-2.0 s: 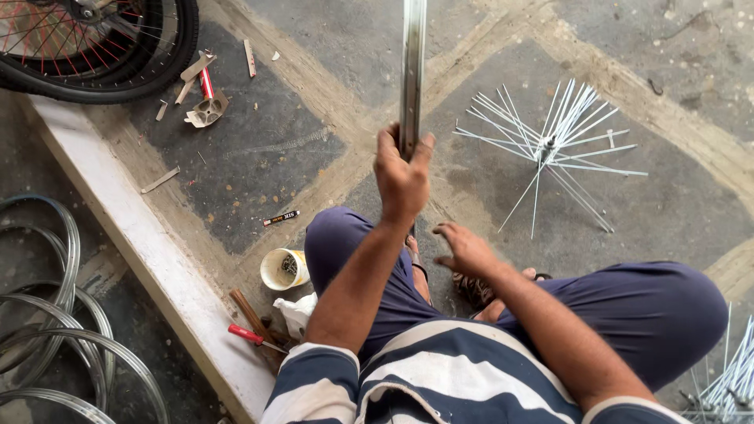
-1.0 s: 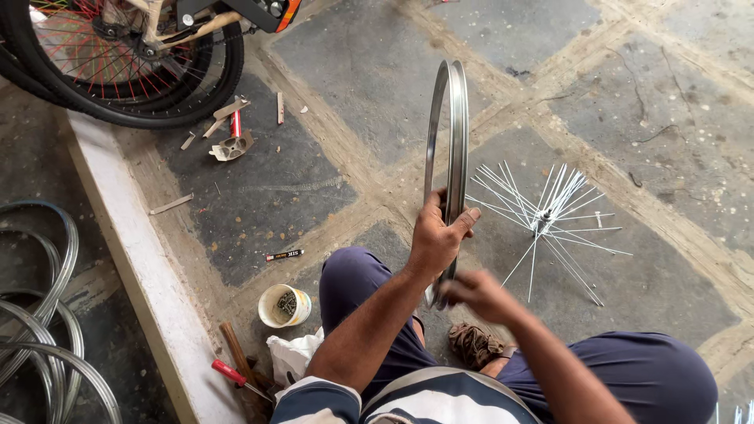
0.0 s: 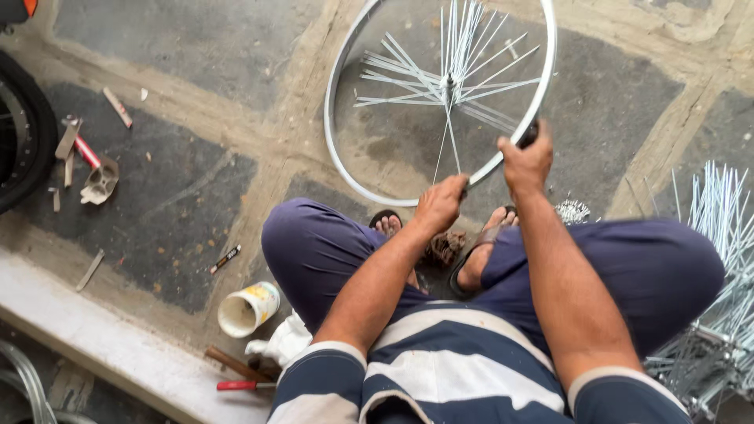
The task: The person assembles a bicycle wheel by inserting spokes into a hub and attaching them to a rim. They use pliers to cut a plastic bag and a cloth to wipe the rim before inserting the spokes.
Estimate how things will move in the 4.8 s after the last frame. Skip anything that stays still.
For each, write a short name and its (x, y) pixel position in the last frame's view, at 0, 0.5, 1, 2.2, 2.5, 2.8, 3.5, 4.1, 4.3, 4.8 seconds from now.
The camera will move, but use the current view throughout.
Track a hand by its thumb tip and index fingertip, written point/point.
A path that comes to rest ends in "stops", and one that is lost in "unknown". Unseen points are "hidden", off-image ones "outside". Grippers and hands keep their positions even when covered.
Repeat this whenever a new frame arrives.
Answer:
silver bicycle wheel rim: (441, 78) (447, 102) (468, 99) (491, 145) (462, 114) (472, 118) (465, 115) (452, 105) (444, 101) (444, 71)
left hand: (465, 191)/(466, 182) (457, 152)/(447, 149) (472, 154)/(457, 136) (484, 160)/(462, 142) (482, 163)/(460, 139) (482, 167)/(460, 145) (479, 169)/(459, 148) (483, 171)/(465, 143) (500, 185)/(489, 138) (475, 178)/(489, 165)
right hand: (499, 140)/(522, 125) (518, 170)/(537, 158) (570, 135)/(566, 151) (613, 135)/(599, 157) (588, 112)/(584, 134) (588, 115)/(581, 130) (586, 110)/(581, 122) (576, 98)/(575, 112) (571, 95)/(569, 100) (594, 173)/(610, 157)

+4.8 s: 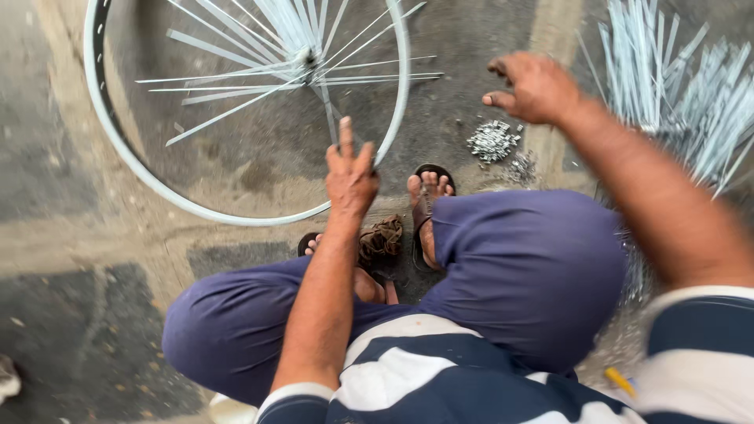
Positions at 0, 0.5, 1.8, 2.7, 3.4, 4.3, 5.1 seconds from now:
silver bicycle wheel rim: (247, 65) (268, 74) (255, 90) (250, 92) (259, 77) (255, 77) (267, 73)
wheel hub with loose spokes: (306, 67) (306, 67) (308, 82) (325, 45) (333, 55) stops
left hand: (364, 170)/(370, 149) (343, 183)/(360, 153) (342, 189)/(357, 161) (377, 143)/(378, 142) (383, 149)/(388, 150) (384, 157)/(386, 152) (376, 159)/(392, 119)
right hand: (486, 103)/(495, 71) (507, 156)/(508, 146) (440, 129)/(439, 120) (380, 151)/(381, 145) (381, 162)/(380, 158) (385, 167)/(384, 161) (439, 164)/(439, 158)

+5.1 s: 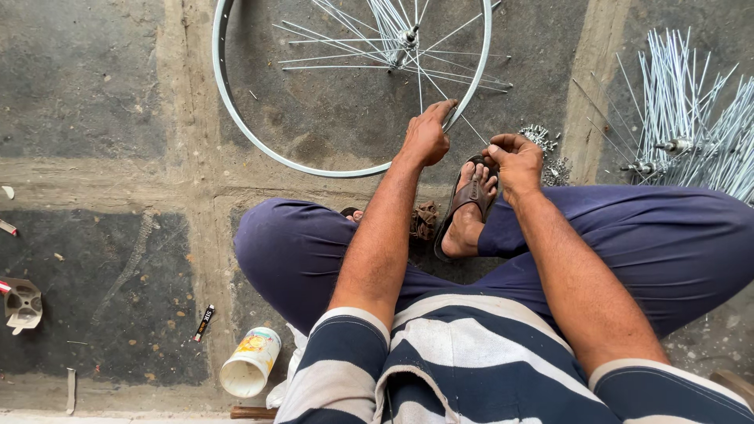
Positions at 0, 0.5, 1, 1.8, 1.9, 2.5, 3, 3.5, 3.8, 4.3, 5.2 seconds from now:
silver bicycle wheel rim: (352, 45) (351, 43) (351, 44) (353, 44) (351, 43) (355, 44) (355, 43) (354, 44) (353, 41) (354, 38) (360, 26)
left hand: (433, 136)/(453, 101) (435, 135)/(453, 99) (436, 137)/(454, 100) (438, 135)/(454, 98) (438, 135)/(454, 97) (441, 135)/(454, 96) (444, 135)/(455, 96) (444, 134)/(455, 95) (447, 133)/(456, 94) (448, 133)/(456, 95) (461, 133)/(446, 103)
right hand: (491, 146)/(492, 140) (491, 146)/(492, 140) (491, 146)/(491, 141) (499, 135)/(493, 141) (501, 133)/(491, 144) (492, 127)/(494, 140) (506, 122)/(489, 148) (504, 123)/(493, 144) (499, 123)/(494, 142) (502, 123)/(492, 145) (534, 76)/(518, 103)

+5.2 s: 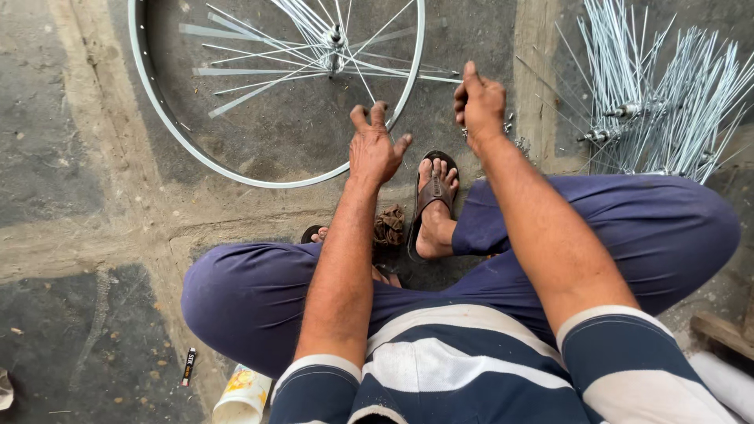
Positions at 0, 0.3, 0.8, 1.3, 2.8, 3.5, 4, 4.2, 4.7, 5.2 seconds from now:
silver bicycle wheel rim: (277, 44) (274, 43) (288, 35) (286, 37) (283, 36) (284, 45) (288, 34) (290, 34) (287, 44) (288, 36)
wheel hub with loose spokes: (333, 49) (336, 39) (344, 24) (342, 26) stops
left hand: (407, 138)/(385, 109) (410, 124)/(395, 107) (421, 112)/(399, 94) (426, 121)/(413, 116) (421, 111)/(415, 111) (408, 109)/(413, 114) (416, 112)/(413, 108) (419, 111)/(416, 107) (414, 118)/(407, 88) (412, 114)/(408, 89)
right hand: (471, 67)/(460, 98) (486, 128)/(489, 127) (480, 156)/(485, 155) (511, 147)/(514, 143) (459, 88)/(462, 90) (414, 116)/(415, 114) (426, 116)/(420, 114) (424, 109)/(424, 105) (437, 138)/(435, 131) (436, 138)/(447, 132)

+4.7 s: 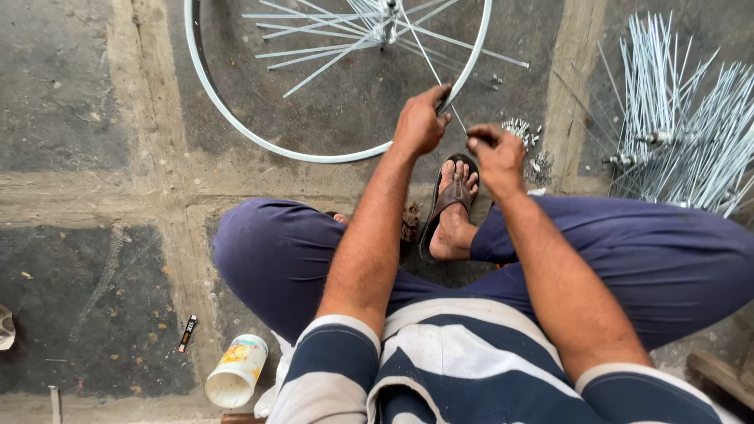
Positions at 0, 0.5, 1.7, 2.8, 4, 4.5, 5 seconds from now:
silver bicycle wheel rim: (338, 26) (340, 18) (337, 14) (339, 15) (335, 16) (384, 48) (386, 54)
left hand: (451, 115)/(448, 84) (449, 111)/(448, 86) (448, 110)/(447, 88) (448, 110)/(447, 87) (443, 95)/(433, 93) (399, 56)/(389, 47) (352, 46)/(350, 49)
right hand: (471, 138)/(470, 131) (469, 138)/(481, 133) (462, 130)/(473, 125) (479, 121)/(463, 143) (471, 116)/(450, 130) (470, 132)/(476, 122) (470, 136)/(481, 129)

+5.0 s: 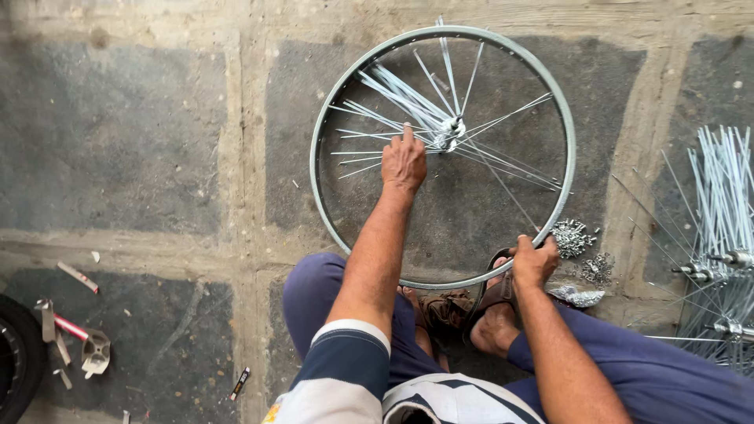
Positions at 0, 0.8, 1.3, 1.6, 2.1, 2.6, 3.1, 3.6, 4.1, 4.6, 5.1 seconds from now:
silver bicycle wheel rim: (443, 157) (434, 167) (441, 164) (443, 159) (441, 149) (441, 146) (441, 141) (440, 153) (440, 143) stops
left hand: (413, 151)/(410, 151) (425, 220)/(419, 217) (471, 228)/(467, 229) (510, 233)/(506, 238) (509, 234)/(504, 232) (508, 236)/(503, 229) (503, 236)/(495, 229) (502, 237)/(495, 223) (503, 232)/(502, 227) (508, 232)/(499, 226) (508, 237)/(502, 231)
right hand: (522, 237)/(534, 230) (508, 233)/(521, 235) (520, 227)/(530, 227) (594, 207)/(583, 207) (540, 242)/(539, 241) (604, 257)/(609, 256) (599, 244)/(603, 245) (591, 250)/(595, 250) (603, 243)/(608, 244) (605, 260)/(611, 266) (592, 258)/(598, 256)

